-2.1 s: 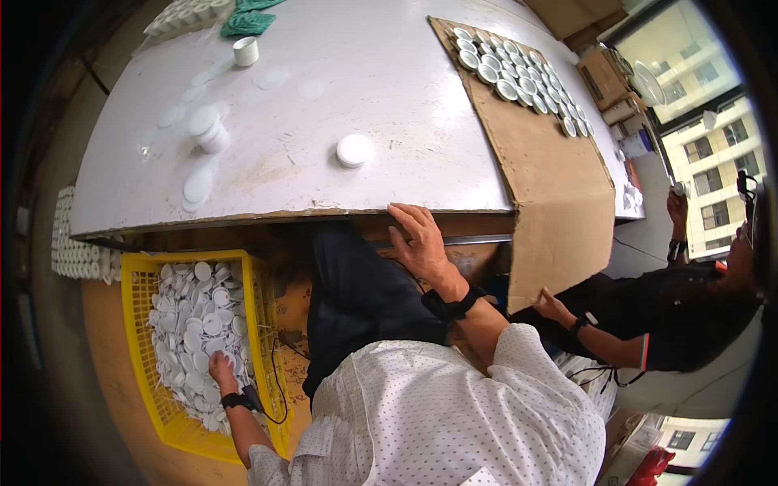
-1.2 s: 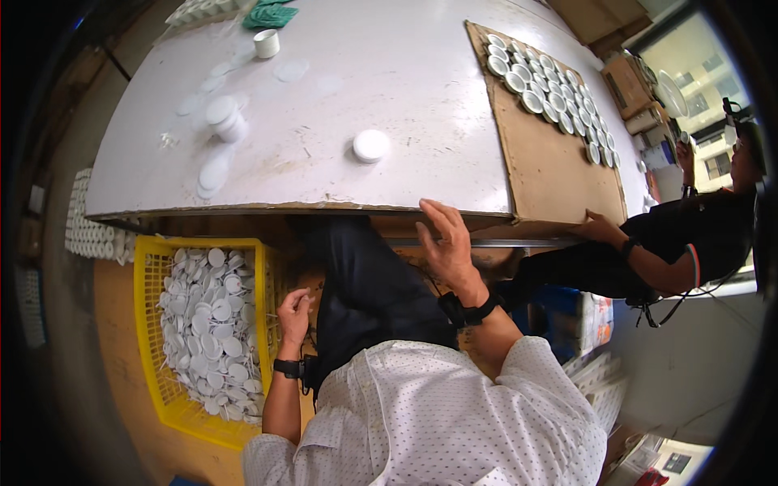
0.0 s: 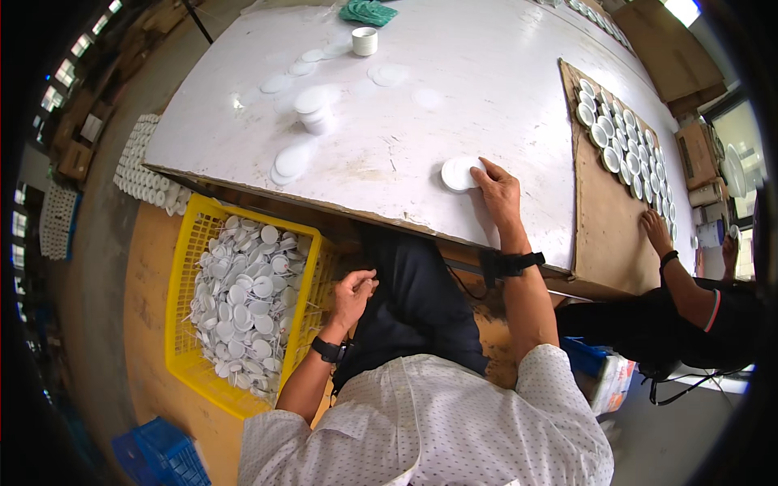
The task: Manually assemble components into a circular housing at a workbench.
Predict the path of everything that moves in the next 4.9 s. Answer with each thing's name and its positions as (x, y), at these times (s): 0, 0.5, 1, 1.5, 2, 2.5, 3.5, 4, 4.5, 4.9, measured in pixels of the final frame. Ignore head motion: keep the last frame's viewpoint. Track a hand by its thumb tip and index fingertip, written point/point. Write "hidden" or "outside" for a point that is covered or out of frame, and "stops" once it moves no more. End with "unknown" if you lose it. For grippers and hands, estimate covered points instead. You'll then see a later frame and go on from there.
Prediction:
white diffuser disc: (462, 173) (487, 171) (458, 242) (405, 298) (418, 303) (422, 312) (425, 322) (422, 321) (419, 310) (478, 279)
left hand: (370, 280)/(374, 273) (372, 290)/(376, 283) (411, 286)/(407, 268) (399, 291)/(403, 286) (412, 306)/(414, 303) (416, 316)/(415, 305) (418, 316)/(419, 311) (418, 311)/(417, 308) stops
right hand: (475, 168)/(480, 160) (497, 171)/(496, 162) (473, 231)/(476, 243) (421, 285)/(423, 284) (432, 283)/(427, 283) (435, 298)/(431, 296) (434, 307)/(428, 305) (435, 311)/(427, 311) (431, 302)/(423, 305) (488, 274)/(485, 275)

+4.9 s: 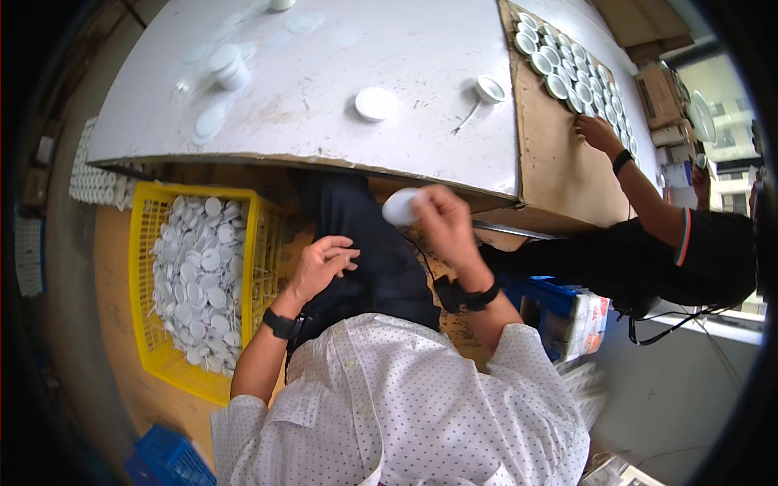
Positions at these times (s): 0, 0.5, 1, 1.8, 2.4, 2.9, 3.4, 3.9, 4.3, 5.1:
white diffuser disc: (402, 207) (498, 90) (482, 93) (464, 156) (409, 177) (396, 181) (381, 182) (209, 242) hidden hidden
round white lamp housing with wire: (490, 90) (490, 90) (468, 105) (432, 150) (408, 178) (397, 182) (381, 183) (209, 243) hidden hidden
left hand: (347, 256)/(351, 244) (385, 226)/(390, 221) (427, 185)/(421, 165) (444, 170)/(421, 124) (421, 202)/(400, 151) (402, 187)/(387, 156) (385, 184)/(374, 161) (211, 247)/(203, 238) (200, 279)/(208, 280) (275, 254)/(279, 249)
right hand: (417, 202)/(415, 204) (509, 80)/(505, 88) (490, 84)/(484, 93) (476, 144)/(474, 149) (420, 163)/(427, 161) (403, 170)/(413, 168) (391, 171)/(403, 177) (409, 146)/(414, 143) (412, 149)/(412, 149) (485, 82)/(514, 83)

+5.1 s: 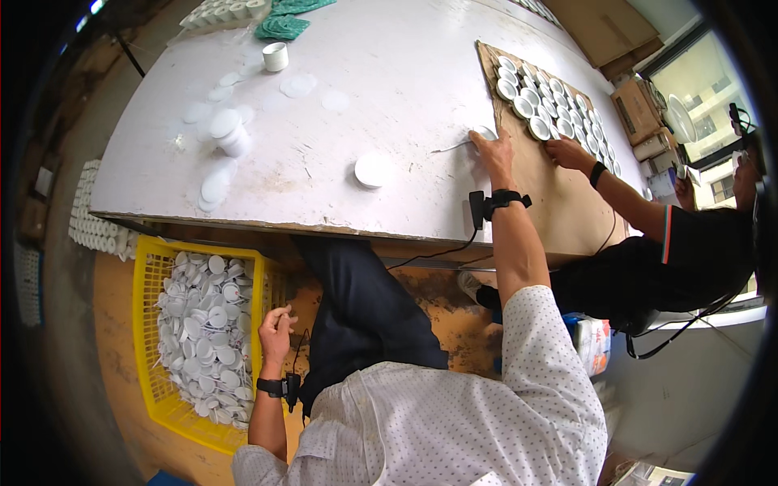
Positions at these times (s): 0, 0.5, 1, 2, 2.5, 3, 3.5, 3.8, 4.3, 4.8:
round white lamp housing with wire: (483, 136) (430, 198) (352, 263) (343, 265) (344, 264) (343, 268) (345, 270) (341, 271) (344, 273) (348, 275)
white diffuser disc: (374, 168) (374, 168) (374, 168) (386, 216) (361, 257) (343, 267) (344, 269) (341, 271) (343, 272) (347, 274)
left hand: (284, 314)/(288, 309) (379, 272)/(366, 233) (370, 281)/(346, 241) (356, 283)/(334, 247) (353, 283)/(334, 243) (344, 273)/(336, 248) (343, 275)/(337, 252) (339, 276)/(331, 252) (341, 279)/(335, 253) (348, 276)/(339, 254)
right hand: (472, 135)/(499, 131) (418, 222)/(450, 167) (365, 271)/(370, 226) (400, 215)/(394, 220) (383, 264)/(372, 249) (370, 285)/(350, 269) (364, 286)/(351, 271) (360, 285)/(346, 273) (354, 262)/(361, 260) (357, 265)/(369, 267)

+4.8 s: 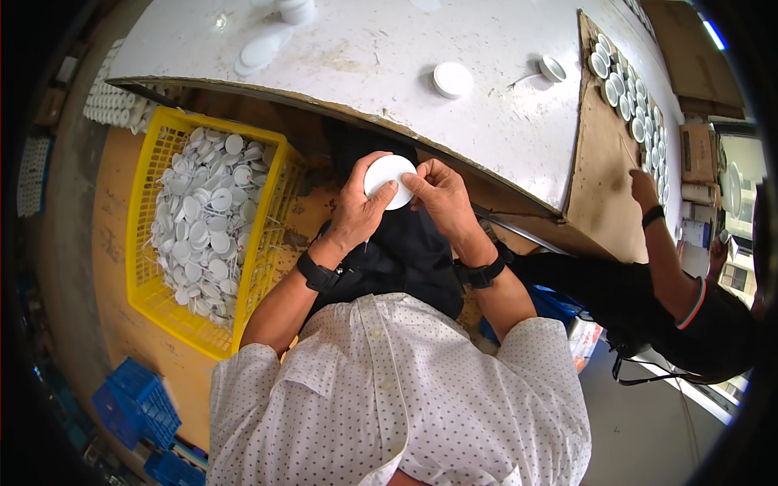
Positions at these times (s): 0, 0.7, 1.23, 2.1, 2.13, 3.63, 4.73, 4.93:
round white lamp housing with wire: (390, 182) (388, 188) (231, 179) hidden hidden hidden hidden hidden
white diffuser disc: (390, 181) (388, 187) (231, 178) hidden hidden hidden hidden hidden
round white lamp housing with wire: (552, 69) (552, 69) (552, 69) (488, 151) (483, 157) (389, 178) stops
white diffuser disc: hidden hidden (452, 78) (452, 78) (452, 78) (466, 115) (393, 175) (392, 178)
left hand: (391, 183)/(387, 156) (392, 186)/(386, 161) (236, 185)/(220, 171) (403, 211)/(401, 176) (417, 211)/(412, 171) (402, 199)/(382, 153) (393, 179)/(389, 151) (390, 180)/(388, 152)
right hand: (405, 174)/(415, 180) (400, 179)/(413, 187) (515, 81)/(527, 97) (467, 226)/(466, 219) (462, 230)/(459, 222) (481, 121)/(470, 118) (406, 204)/(402, 180) (403, 203)/(399, 181)

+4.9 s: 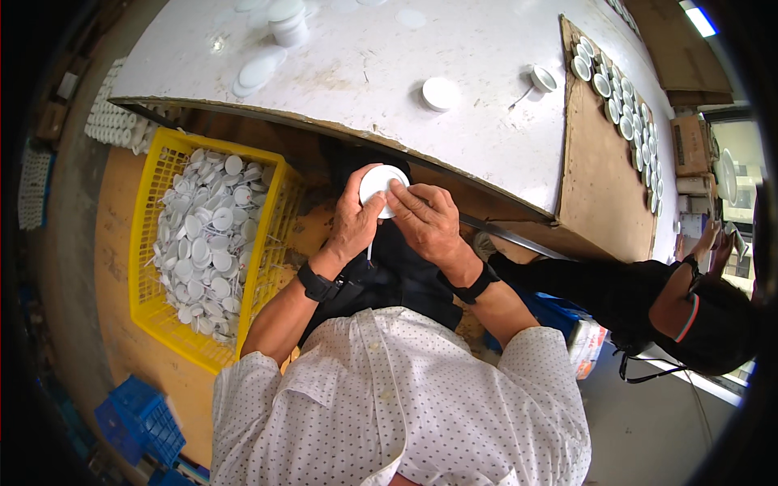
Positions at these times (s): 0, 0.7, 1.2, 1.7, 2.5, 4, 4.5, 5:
round white lamp housing with wire: (384, 191) (178, 253) hidden hidden hidden hidden hidden hidden
white diffuser disc: (384, 190) (179, 253) hidden hidden hidden hidden hidden hidden
round white lamp housing with wire: (542, 79) (546, 82) (540, 79) (415, 172) (383, 189) (392, 189) (368, 184) (349, 191)
left hand: (383, 191)/(380, 166) (182, 256)/(170, 252) (231, 232)/(226, 222) (429, 198)/(409, 142) (399, 206)/(380, 164) (397, 213)/(380, 169) (380, 210)/(361, 167) (370, 216)/(350, 174)
right hand: (397, 214)/(391, 192) (535, 84)/(557, 92) (527, 78)/(560, 80) (402, 196)/(436, 141) (395, 177)/(393, 171) (442, 224)/(448, 206) (458, 226)/(455, 205) (447, 89)/(462, 99)

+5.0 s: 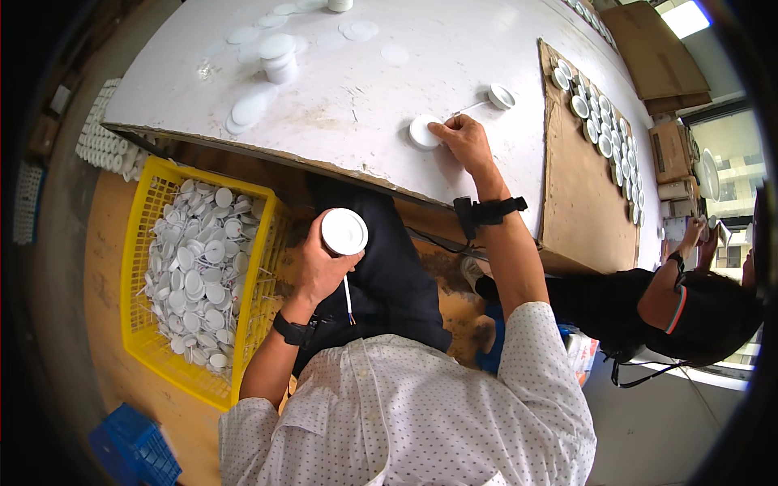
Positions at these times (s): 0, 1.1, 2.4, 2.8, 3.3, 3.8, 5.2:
round white lamp housing with wire: (344, 232) (378, 219) (189, 251) hidden hidden hidden hidden
white diffuser disc: (427, 130) (380, 218) (189, 250) hidden hidden hidden hidden
round white lamp housing with wire: (501, 96) (501, 96) (502, 97) (503, 112) (396, 218) (347, 234) (372, 220)
white diffuser disc: hidden hidden (426, 131) (426, 131) (426, 131) (428, 132) (372, 218)
left hand: (362, 252)/(341, 211) (386, 233)/(374, 198) (196, 252)/(182, 245) (242, 251)/(238, 239) (406, 243)/(390, 188) (361, 256)/(344, 217) (376, 223)/(370, 198)
right hand: (432, 125)/(445, 133) (407, 238)/(399, 224) (489, 101)/(518, 96) (490, 121)/(516, 113) (404, 246)/(407, 194) (433, 126)/(448, 132) (389, 244)/(381, 216)

